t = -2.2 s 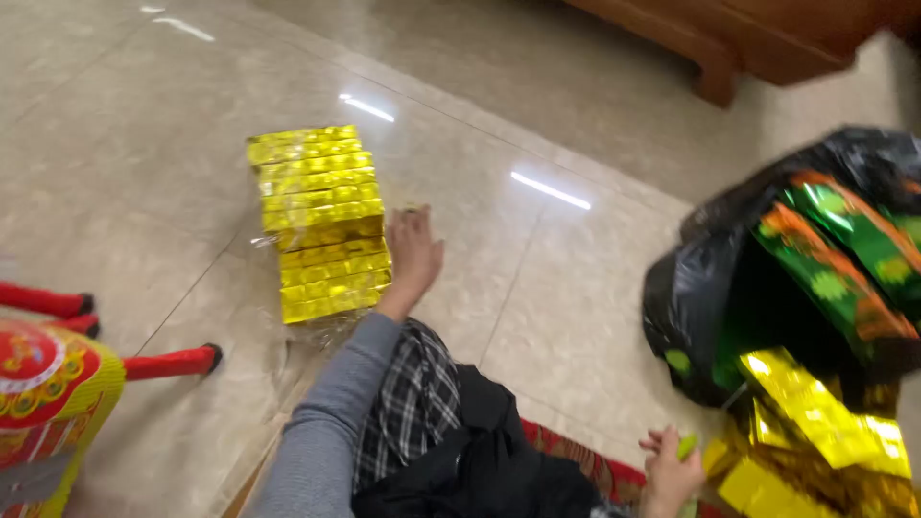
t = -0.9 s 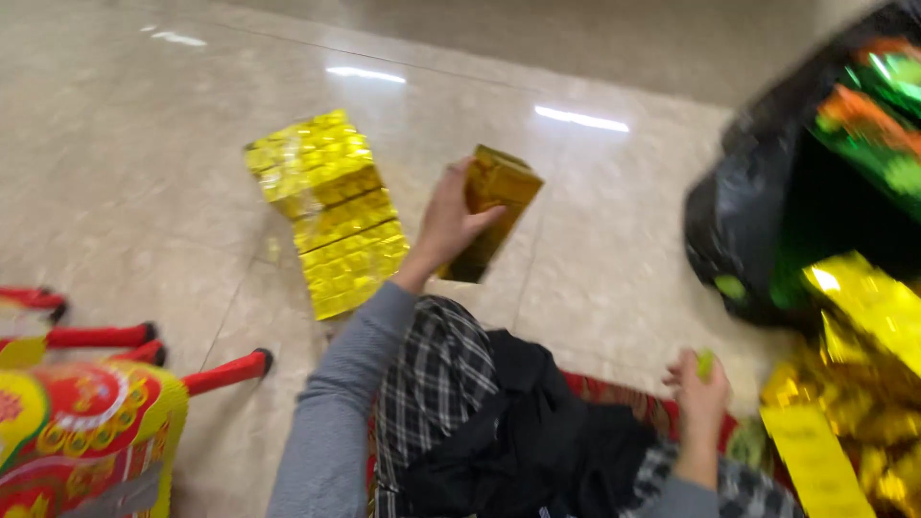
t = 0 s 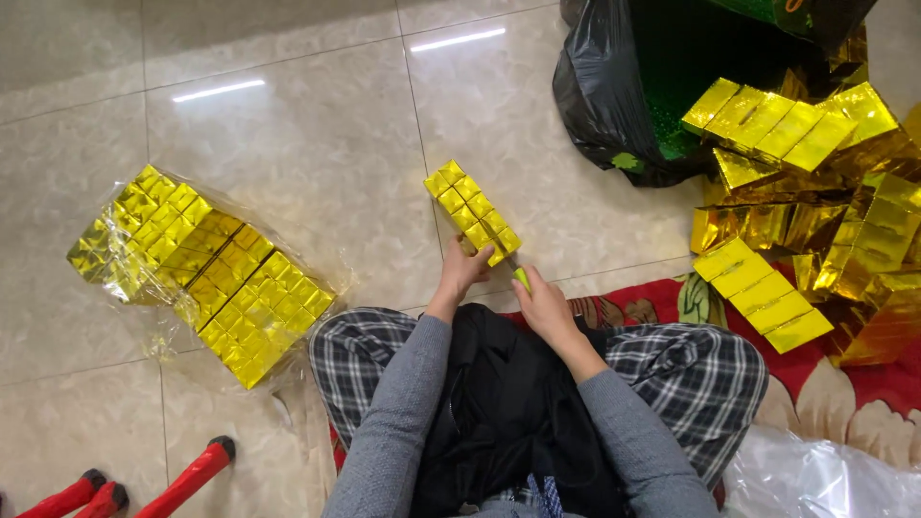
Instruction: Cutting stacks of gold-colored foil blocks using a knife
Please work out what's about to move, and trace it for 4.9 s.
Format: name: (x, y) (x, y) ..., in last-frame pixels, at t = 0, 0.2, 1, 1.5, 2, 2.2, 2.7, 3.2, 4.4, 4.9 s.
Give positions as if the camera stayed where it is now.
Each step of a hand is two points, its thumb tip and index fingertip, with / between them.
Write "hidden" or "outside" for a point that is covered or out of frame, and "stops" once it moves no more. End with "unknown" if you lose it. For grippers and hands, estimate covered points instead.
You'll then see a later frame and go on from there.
knife with green handle: (518, 270) (520, 270) (502, 265) (486, 221) (492, 227) (498, 243) (483, 211) (546, 243) (539, 261) (593, 228)
strip of gold foil blocks: (465, 219) (465, 218) (441, 238) (463, 249) (463, 251) (463, 255) (464, 243) (430, 258) (489, 252) (496, 251)
strip of gold foil blocks: (482, 207) (482, 207) (482, 205) (533, 229) (533, 229) (533, 229) (533, 229) (544, 212) (568, 182) (568, 182)
left hand: (494, 245)/(461, 236) (493, 243)/(461, 236) (447, 190)/(411, 170) (477, 221)/(463, 196) (477, 223)/(466, 197) (473, 223)/(463, 197) (478, 222)/(465, 200) (479, 244)/(488, 229) (513, 293)/(532, 282) (455, 257)/(449, 249)
right hand: (513, 283)/(516, 268) (518, 288)/(523, 271) (508, 282)/(510, 272) (489, 246)/(490, 238) (489, 234)/(494, 236) (501, 260)/(507, 264) (488, 231)/(491, 236) (542, 255)/(549, 253) (516, 294)/(526, 265) (561, 249)/(580, 236)

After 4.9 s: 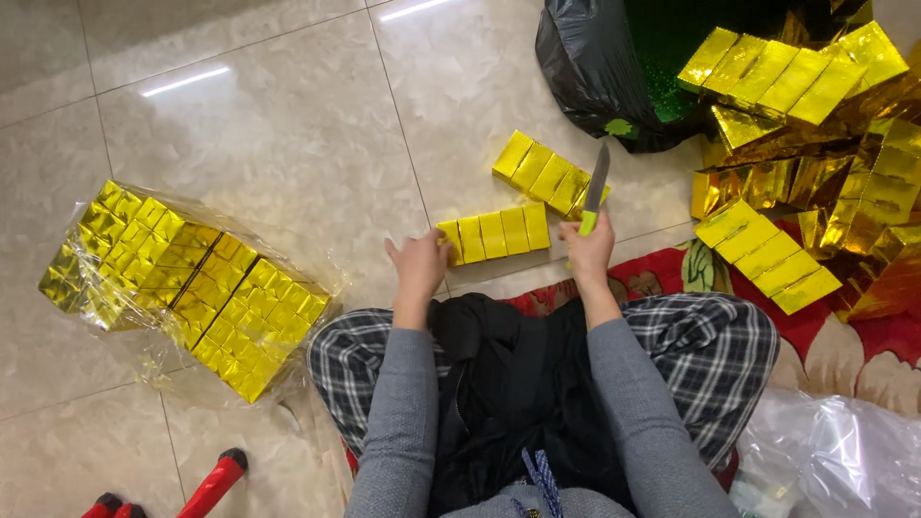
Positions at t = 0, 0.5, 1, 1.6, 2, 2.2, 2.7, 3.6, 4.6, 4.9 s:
knife with green handle: (593, 201) (562, 204) (521, 233) (501, 268) (522, 251) (604, 213) (668, 222) (609, 186) (583, 222) (621, 184)
strip of gold foil blocks: (494, 235) (494, 236) (537, 223) (536, 222) (539, 221) (537, 222) (585, 188) hidden hidden hidden
strip of gold foil blocks: (548, 176) (548, 176) (548, 176) (548, 176) (548, 176) (548, 176) (548, 176) (570, 151) (523, 209) (521, 210)
left hand: (451, 245)/(444, 237) (448, 244)/(439, 245) (489, 250)/(487, 251) (486, 252)/(490, 252) (471, 242)/(474, 243) (483, 234)/(479, 235) (482, 217)/(471, 214) (537, 164)/(513, 152) (518, 255)/(520, 226) (478, 220)/(467, 210)
right hand: (560, 226)/(580, 211) (551, 224)/(567, 200) (524, 257)/(526, 233) (510, 291)/(511, 271) (518, 267)/(528, 256) (587, 214)/(606, 212) (641, 216)/(645, 223) (595, 185)/(603, 183) (548, 244)/(564, 229) (584, 198)/(603, 190)

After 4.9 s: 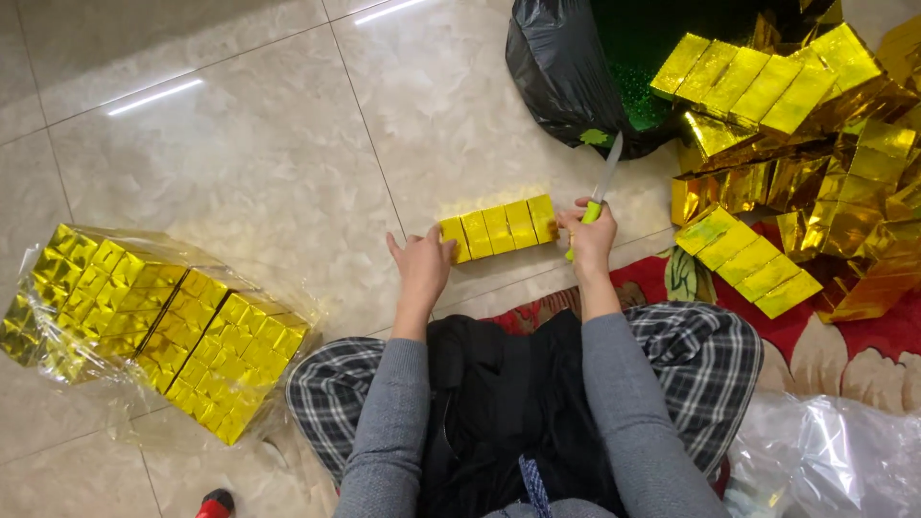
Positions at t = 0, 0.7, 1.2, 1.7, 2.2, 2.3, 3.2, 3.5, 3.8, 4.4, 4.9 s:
knife with green handle: (597, 197) (584, 211) (484, 272) (480, 264) (556, 216) (591, 184) (612, 201) (705, 231) (656, 221) (611, 219) (500, 255)
strip of gold foil blocks: (497, 229) (504, 221) (508, 212) (511, 212) (509, 209) (513, 208) (538, 192) (722, 178) (694, 182) stops
strip of gold foil blocks: hidden hidden hidden hidden hidden (123, 297) (123, 297) (123, 297) (128, 296) (223, 222) (448, 230)
strip of gold foil blocks: hidden hidden hidden hidden hidden (100, 284) (100, 284) (100, 284) (108, 285) (237, 198) (470, 226)
left hand: (453, 241)/(442, 230) (461, 249)/(458, 256) (464, 253)/(466, 253) (466, 256)/(468, 256) (448, 236)/(449, 235) (452, 234)/(451, 237) (439, 219)/(424, 218) (319, 208)/(270, 196) (173, 258)/(89, 254) (241, 246)/(173, 236) (454, 238)/(420, 239)
right hand: (560, 213)/(579, 203) (564, 219)/(580, 200) (489, 293)/(491, 273) (485, 285)/(494, 280) (541, 220)/(549, 214) (571, 199)/(580, 191) (585, 207)/(595, 205) (704, 212)/(679, 219) (640, 208)/(621, 216) (590, 223)/(583, 242) (506, 280)/(504, 261)

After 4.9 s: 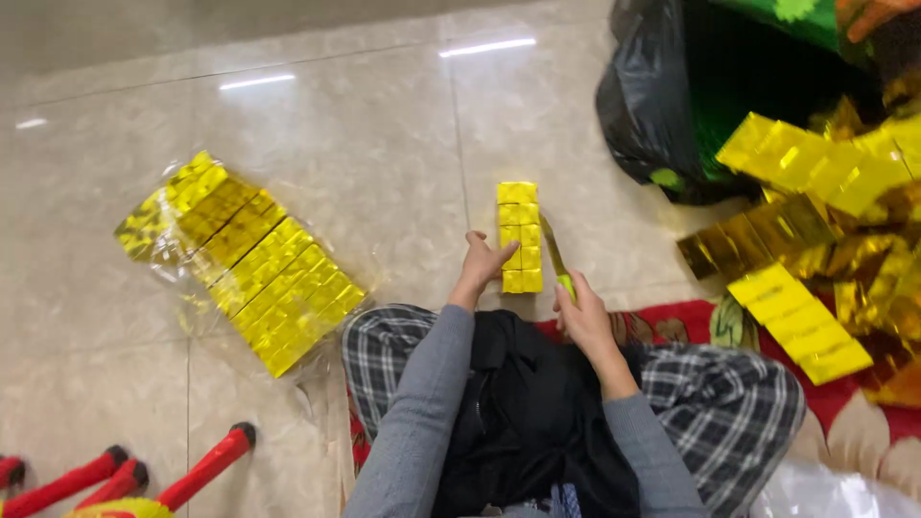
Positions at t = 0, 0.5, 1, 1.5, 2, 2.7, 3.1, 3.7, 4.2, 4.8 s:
knife with green handle: (558, 263) (561, 286) (556, 284) (564, 291) (565, 296) (559, 298) (548, 288) (546, 257) (530, 250) (519, 229)
strip of gold foil blocks: (509, 237) (517, 241) (517, 241) (519, 242) (519, 241) (517, 241) (502, 259) stops
strip of gold foil blocks: (530, 237) (536, 233) (537, 233) (541, 234) (543, 234) (542, 233) (546, 233) (560, 198) (570, 186) (570, 186)
left hand: (517, 241)/(484, 238) (524, 243)/(497, 240) (529, 242)/(501, 240) (538, 246)/(504, 239) (550, 277)/(512, 255) (548, 275)/(513, 256) (509, 200)/(477, 178) (512, 209)/(494, 185) (508, 214)/(485, 188) (509, 216)/(486, 188)
right hand: (560, 287)/(561, 270) (562, 303)/(567, 296) (556, 306)/(569, 310) (558, 306)/(570, 313) (560, 308)/(568, 316) (557, 307)/(561, 311) (549, 306)/(556, 309) (542, 278)/(549, 282) (526, 266)/(536, 270) (520, 243)/(525, 238)

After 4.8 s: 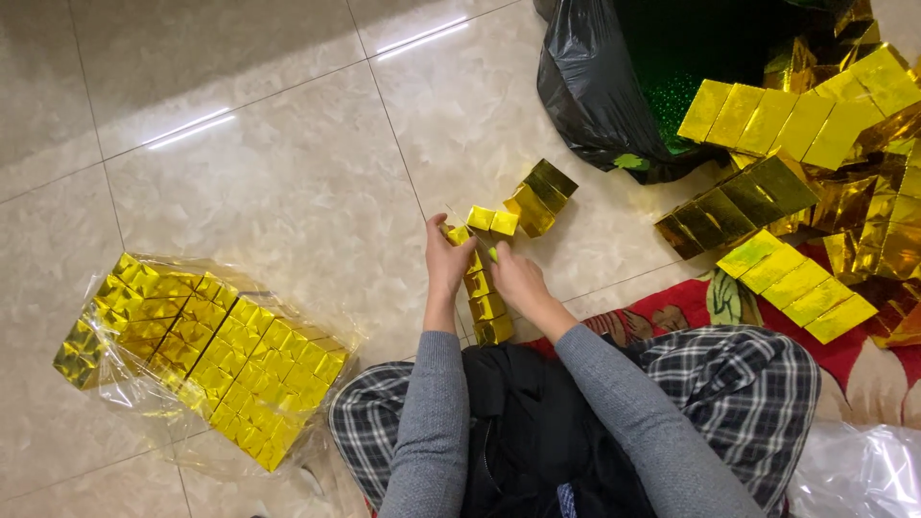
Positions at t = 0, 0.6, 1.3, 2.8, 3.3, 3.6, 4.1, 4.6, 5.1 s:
knife with green handle: (489, 250) (498, 256) (491, 247) (487, 248) (493, 234) (499, 229) (509, 235) (510, 244) (509, 254)
strip of gold foil blocks: (528, 209) (528, 209) (528, 209) (506, 179) (513, 176) (517, 174) stops
left hand: (476, 243)/(445, 217) (482, 240)/(457, 224) (485, 240)/(461, 230) (485, 244)/(462, 233) (482, 247)/(461, 235) (486, 247)/(465, 230) (480, 248)/(464, 231) (482, 243)/(466, 228) (485, 228)/(465, 219)
right hand: (494, 266)/(498, 258) (499, 269)/(505, 265) (494, 263)/(498, 257) (495, 269)/(499, 267) (499, 259)/(506, 255) (501, 257)/(508, 253) (509, 257)/(518, 255) (512, 266)/(519, 260) (510, 274)/(513, 262)

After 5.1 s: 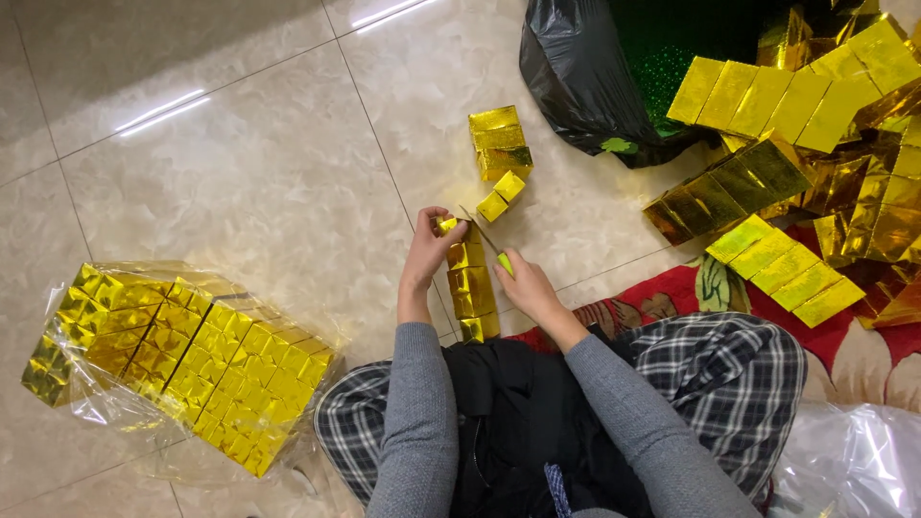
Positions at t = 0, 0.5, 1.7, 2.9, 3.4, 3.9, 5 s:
knife with green handle: (494, 248) (504, 248) (490, 245) (481, 246) (478, 245) (486, 253) (474, 254)
strip of gold foil blocks: (469, 281) (457, 287) (427, 297) stops
strip of gold foil blocks: (499, 160) (499, 160) (497, 170) (480, 175) (477, 175) (471, 183) (466, 174)
left hand: (467, 223)/(446, 213) (455, 241)/(433, 218) (469, 234)/(464, 219) (456, 239)/(453, 223) (457, 240)/(454, 223) (457, 243)/(453, 228) (455, 244)/(447, 226)
right hand: (495, 268)/(498, 255) (503, 268)/(505, 252) (493, 266)/(498, 258) (482, 257)/(494, 262) (479, 255)/(491, 259) (485, 266)/(497, 258) (472, 247)/(462, 242)

